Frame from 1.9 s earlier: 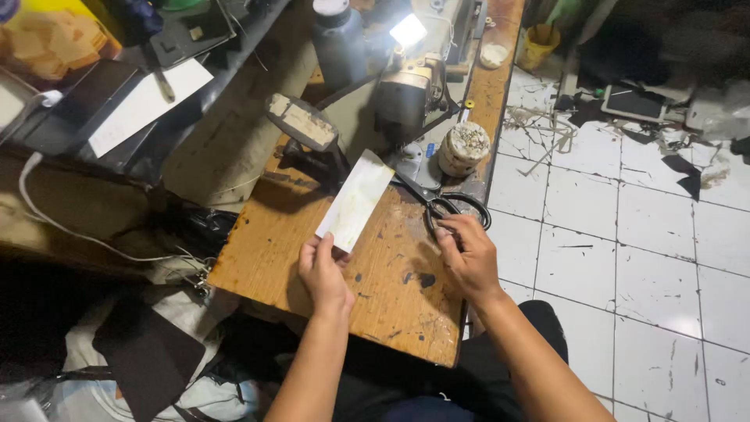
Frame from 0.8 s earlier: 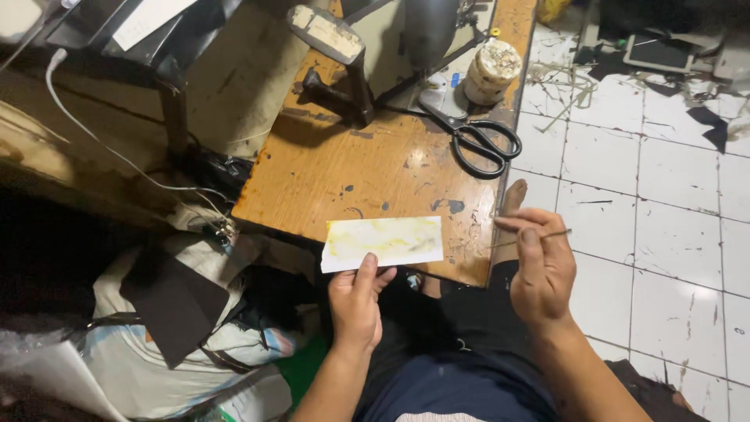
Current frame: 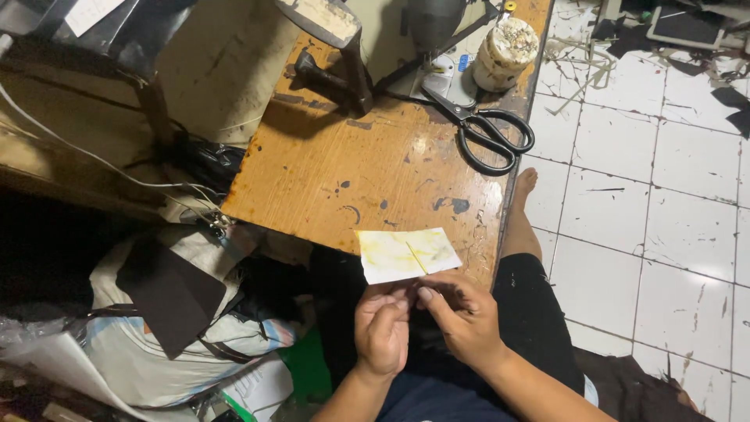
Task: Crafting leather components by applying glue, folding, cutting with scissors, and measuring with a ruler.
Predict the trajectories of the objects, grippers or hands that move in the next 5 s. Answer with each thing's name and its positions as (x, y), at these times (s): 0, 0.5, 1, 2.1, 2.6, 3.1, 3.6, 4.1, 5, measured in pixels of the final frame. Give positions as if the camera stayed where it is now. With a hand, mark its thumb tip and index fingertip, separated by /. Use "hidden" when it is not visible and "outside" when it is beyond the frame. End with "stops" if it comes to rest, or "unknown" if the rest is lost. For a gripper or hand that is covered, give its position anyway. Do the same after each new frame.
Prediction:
white glued sheet piece: (408, 254) (395, 262) (421, 262) (444, 272) (450, 276) (442, 273) (441, 263) (401, 238) (391, 214)
thin stick: (417, 263) (402, 267) hidden hidden hidden hidden hidden hidden (389, 285)
black-handled scissors: (472, 125) (472, 125) (472, 125) (472, 125) (472, 125) (472, 125) (472, 125) (472, 125) (442, 314)
left hand: (406, 302)/(406, 270) (387, 273)/(398, 254) (401, 278)/(407, 278) (415, 294)/(408, 290) (419, 292)/(413, 292) (402, 287)/(407, 297) (410, 280)/(415, 281) (384, 264)/(390, 273) (373, 239)/(376, 243)
right hand: (425, 293)/(421, 280) (414, 295)/(413, 281) (418, 304)/(419, 301) (436, 295)/(433, 280) (432, 296)/(425, 286) (424, 307)/(425, 312) (423, 292)/(425, 297) (418, 285)/(418, 274) (441, 350)/(415, 296)

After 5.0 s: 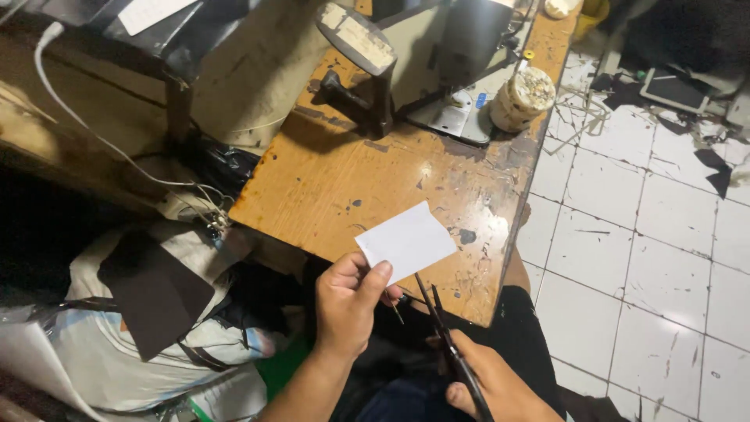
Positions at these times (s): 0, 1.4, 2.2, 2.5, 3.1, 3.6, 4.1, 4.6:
white glued sheet piece: (405, 241) (429, 323) (417, 292) (427, 302) (392, 267) (373, 269) (423, 283) (395, 269)
thin stick: (397, 312) hidden (363, 300) (377, 319) (348, 300) (336, 301) (377, 307) (349, 296)
black-handled scissors: (451, 348) (510, 314) (508, 304) (519, 300) (450, 351) (457, 346) (435, 356) (446, 355)
left hand: (386, 264)/(388, 269) (406, 320)/(427, 321) (416, 305)/(421, 304) (428, 315)/(430, 307) (394, 281)/(400, 272) (375, 282)/(384, 279) (421, 296)/(420, 282) (397, 283)/(402, 272)
right hand: (450, 385)/(421, 325) (464, 346)/(453, 315) (448, 325)/(458, 301) (455, 318)/(466, 299) (429, 368)/(430, 356) (443, 368)/(430, 367) (434, 364)/(456, 364) (426, 369)/(453, 379)

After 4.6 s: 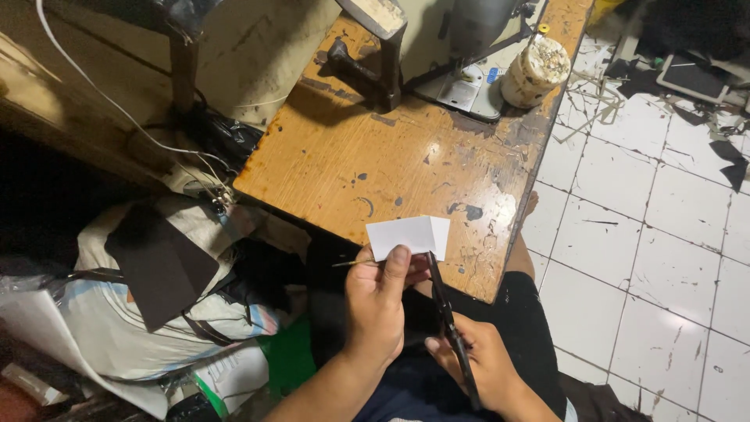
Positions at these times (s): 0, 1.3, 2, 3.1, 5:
white glued sheet piece: (400, 237) (396, 237) (383, 211) (447, 234) (373, 185)
thin stick: (353, 263) (354, 264) (332, 196) (409, 200) (353, 164)
black-handled scissors: (449, 322) (442, 318) (448, 328) (472, 338) (446, 224)
left hand: (401, 250)/(407, 241) (401, 248)/(405, 239) (377, 220)/(378, 223) (440, 241)/(438, 240) (366, 211)/(356, 181)
right hand: (427, 340)/(455, 350) (424, 324)/(443, 345) (430, 343)/(461, 354) (451, 354)/(483, 365) unknown

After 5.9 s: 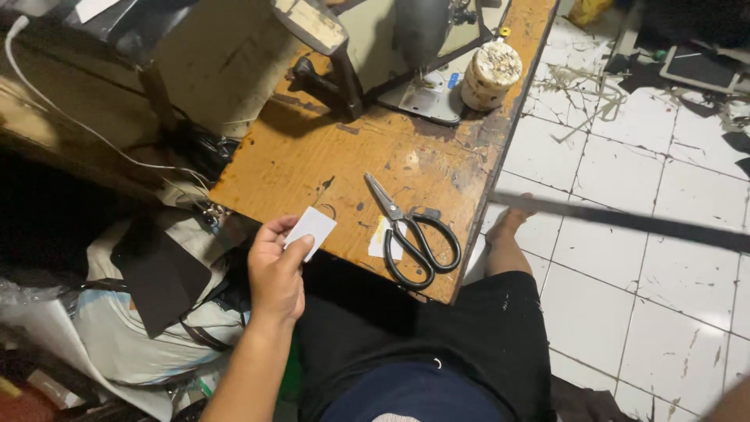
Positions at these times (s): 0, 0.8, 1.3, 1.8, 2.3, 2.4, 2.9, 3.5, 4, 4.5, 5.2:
white glued sheet piece: (309, 232) (331, 247) (329, 262) (334, 263) (330, 259) (317, 251) (287, 257) (275, 263) (297, 242) (341, 227) (342, 228)
thin stick: (321, 195) (363, 272) hidden hidden hidden hidden (314, 278) (301, 281) (320, 269) (361, 259) (358, 265)
steel ruler: hidden (410, 188) (410, 188) (410, 188) (410, 188) (410, 188) (410, 188) (410, 188) (410, 188) (430, 191) (452, 213)
left hand: (311, 236)/(295, 218) (335, 244)/(342, 245) (338, 258)/(348, 263) (343, 262)/(349, 258) (337, 255)/(343, 253) (322, 247)/(327, 240) (291, 251)/(296, 243) (277, 255)/(284, 246) (302, 237)/(309, 227) (350, 220)/(354, 212) (345, 219)/(357, 217)

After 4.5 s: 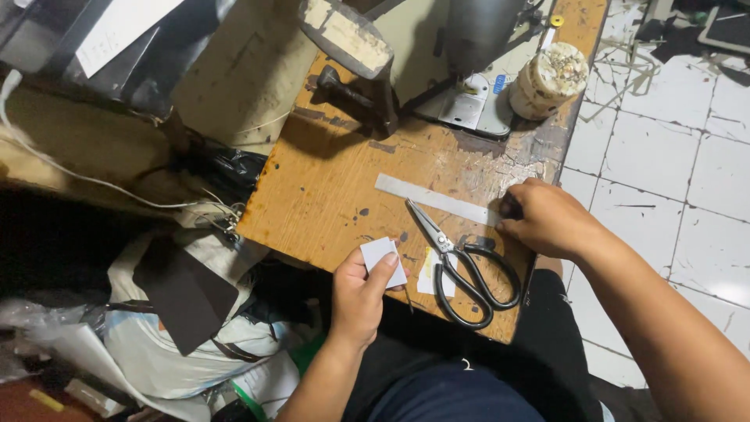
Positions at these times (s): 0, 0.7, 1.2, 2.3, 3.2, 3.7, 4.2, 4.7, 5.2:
white glued sheet piece: (383, 263) (388, 270) (389, 275) stops
thin stick: (408, 298) (410, 313) (408, 320) (405, 324) (405, 324) (403, 322) stops
steel ruler: (475, 212) (512, 252) (515, 256) (516, 262) (518, 263) (515, 262) (513, 261) (515, 260) (508, 261)
left hand: (393, 256)/(395, 243) (392, 262)/(402, 255) (402, 273)/(408, 266) (400, 277)/(407, 267) (402, 277)/(409, 269) (401, 273)/(405, 267) stops
right hand: (502, 226)/(512, 213) (551, 254)/(552, 252) (548, 260)/(553, 254) (541, 265)/(549, 259) (536, 267)/(543, 263) (530, 267)/(544, 266) (527, 266)/(539, 265) (529, 266)/(538, 250) (601, 246)/(527, 249)

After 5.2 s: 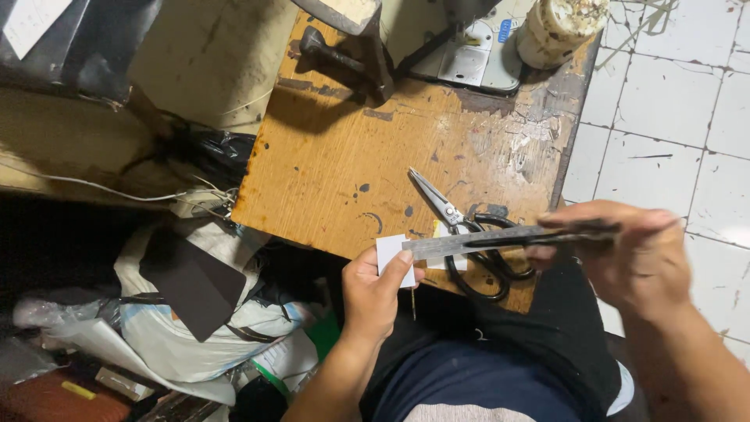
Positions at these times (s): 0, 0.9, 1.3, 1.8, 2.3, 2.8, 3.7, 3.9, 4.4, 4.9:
white glued sheet piece: (395, 260) (394, 260) (394, 261) (393, 260) (396, 261) (384, 261) (385, 277) (415, 294) (382, 250) (382, 253)
thin stick: (414, 302) (412, 301) (412, 303) (411, 303) (413, 302) (402, 302) hidden hidden (338, 259) (327, 236)
black-handled scissors: (466, 230) (466, 230) (466, 230) (466, 230) (466, 230) (466, 230) (466, 230) (466, 230) (466, 230) (536, 293)
steel ruler: (527, 234) (526, 235) (526, 235) (526, 233) (530, 233) (509, 236) (453, 140) stops
black pen with worn end: (545, 236) (477, 250) (470, 252) (468, 249) (479, 244) (491, 257) (436, 127) stops
left hand: (407, 252)/(410, 250) (407, 250)/(406, 255) (408, 251)/(408, 251) (409, 250)/(410, 253) (410, 250)/(410, 251) (397, 255)/(398, 246) (389, 292)/(386, 279) (407, 303)/(404, 273) (367, 255)/(377, 248) (381, 266)/(383, 263)
right hand: (642, 215)/(549, 221) (421, 242)/(423, 242) (413, 245)/(418, 244) (413, 243)/(418, 244) (430, 232)/(428, 230) (504, 255)/(483, 228) (413, 195)/(413, 178) (418, 283)/(417, 280) (478, 277)/(493, 240) (504, 333)/(512, 326)

